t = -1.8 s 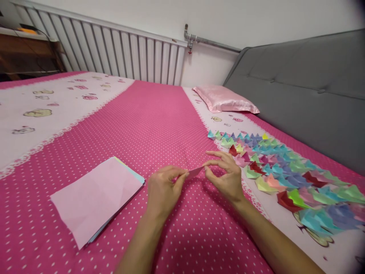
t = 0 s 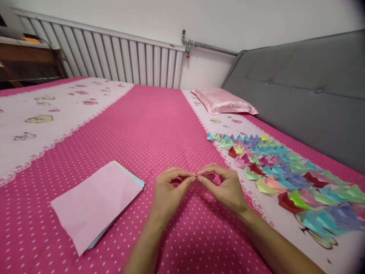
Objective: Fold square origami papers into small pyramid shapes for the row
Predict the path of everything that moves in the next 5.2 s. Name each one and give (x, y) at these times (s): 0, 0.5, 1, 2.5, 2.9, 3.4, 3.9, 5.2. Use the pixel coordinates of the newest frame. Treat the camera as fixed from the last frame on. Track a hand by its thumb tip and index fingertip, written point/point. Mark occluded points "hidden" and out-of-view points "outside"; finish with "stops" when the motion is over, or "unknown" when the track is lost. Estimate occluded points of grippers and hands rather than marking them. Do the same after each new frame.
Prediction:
pink folded origami paper: (196, 177) (197, 182) (188, 172) (192, 187) (189, 189) (179, 182) (179, 170) (183, 166)
left hand: (195, 177)/(196, 177) (194, 177)/(195, 179) (178, 167)/(175, 167) (181, 167)/(199, 173) (180, 168)/(196, 176) (173, 166)/(175, 165) (178, 169)/(178, 161) (193, 176)/(193, 172)
right hand: (199, 177)/(197, 175) (204, 177)/(200, 178) (216, 163)/(213, 160) (195, 179)/(191, 169) (193, 183)/(188, 171) (197, 185)/(195, 176) (200, 177)/(192, 177) (197, 176)/(198, 173)

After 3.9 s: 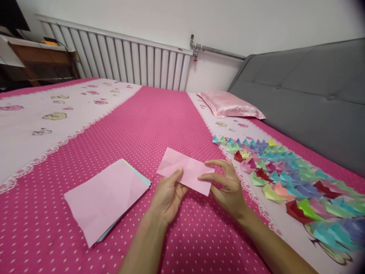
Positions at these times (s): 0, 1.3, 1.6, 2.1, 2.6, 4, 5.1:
pink folded origami paper: (186, 170) (190, 166) (190, 167) (185, 165) (183, 161) (195, 170) (198, 167)
left hand: (185, 169)/(185, 161) (201, 177)/(200, 173) (203, 179)/(200, 178) (196, 175)/(195, 174) (186, 172)/(185, 167) (195, 173)/(195, 173) (203, 178)/(202, 176)
right hand: (206, 178)/(199, 178) (205, 177)/(205, 174) (202, 181)/(202, 174) (208, 173)/(208, 165) (209, 169)/(207, 160) (201, 184)/(194, 179) (208, 174)/(216, 176)

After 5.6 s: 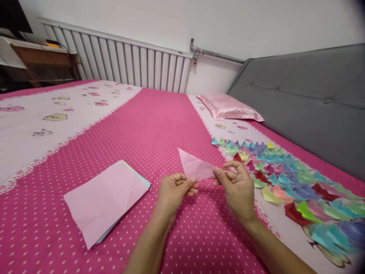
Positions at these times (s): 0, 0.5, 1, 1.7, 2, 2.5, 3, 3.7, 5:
pink folded origami paper: (196, 167) (197, 168) (192, 166) (192, 173) (207, 190) (209, 188) (211, 182) (201, 191) outside
left hand: (199, 177)/(195, 183) (201, 178)/(198, 183) (196, 177)/(192, 183) (190, 173)/(191, 175) (199, 180)/(201, 188) (200, 179)/(201, 186) (202, 179)/(202, 178) (192, 190)/(204, 179) outside/(184, 272)
right hand: (216, 170)/(224, 166) (202, 180)/(201, 184) (217, 169)/(216, 171) (213, 179)/(208, 168) (213, 178)/(208, 166) (207, 182)/(204, 166) (201, 183)/(202, 172) (205, 186)/(196, 174) outside

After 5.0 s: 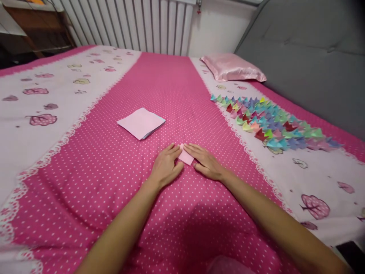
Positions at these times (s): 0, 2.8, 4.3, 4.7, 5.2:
pink folded origami paper: (186, 156) (182, 154) (192, 131) stops
right hand: (192, 162)/(183, 147) (186, 149)/(180, 139) (198, 138)/(194, 130) stops

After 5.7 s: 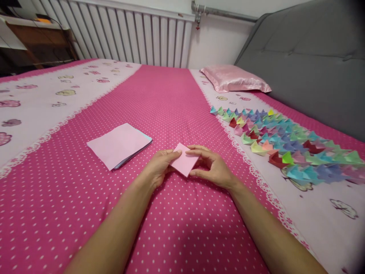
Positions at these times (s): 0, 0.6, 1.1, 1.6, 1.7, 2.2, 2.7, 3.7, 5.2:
pink folded origami paper: (184, 160) (187, 162) (192, 160) (194, 158) (194, 158) (195, 154) (196, 157) (191, 152) (195, 148)
left hand: (183, 153)/(186, 155) (186, 155)/(190, 157) (191, 159)/(200, 152) (197, 156)/(200, 154) (196, 156)/(198, 155) (190, 150)/(192, 156) (190, 150)/(192, 157) (187, 147)/(187, 155) (191, 154)/(190, 154)
right hand: (191, 175)/(187, 154) (192, 166)/(186, 160) (195, 157)/(193, 157) (195, 157)/(200, 149) (196, 157)/(203, 146) (203, 149)/(203, 143) (201, 153)/(201, 144) (204, 149)/(203, 141) (203, 151)/(203, 149)

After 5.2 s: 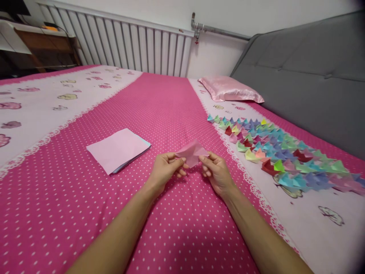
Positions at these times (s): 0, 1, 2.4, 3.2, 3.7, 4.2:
pink folded origami paper: (193, 155) (193, 158) (190, 163) (196, 172) (193, 175) (188, 162)
left hand: (188, 160)/(188, 160) (189, 164)/(188, 149) (193, 165)/(191, 167) (194, 164)/(190, 180) (198, 171)/(187, 182) (189, 159)/(190, 168)
right hand: (200, 157)/(200, 155) (206, 161)/(201, 151) (196, 161)/(196, 154) (198, 157)/(198, 160) (194, 162)/(193, 161) (198, 158)/(198, 161)

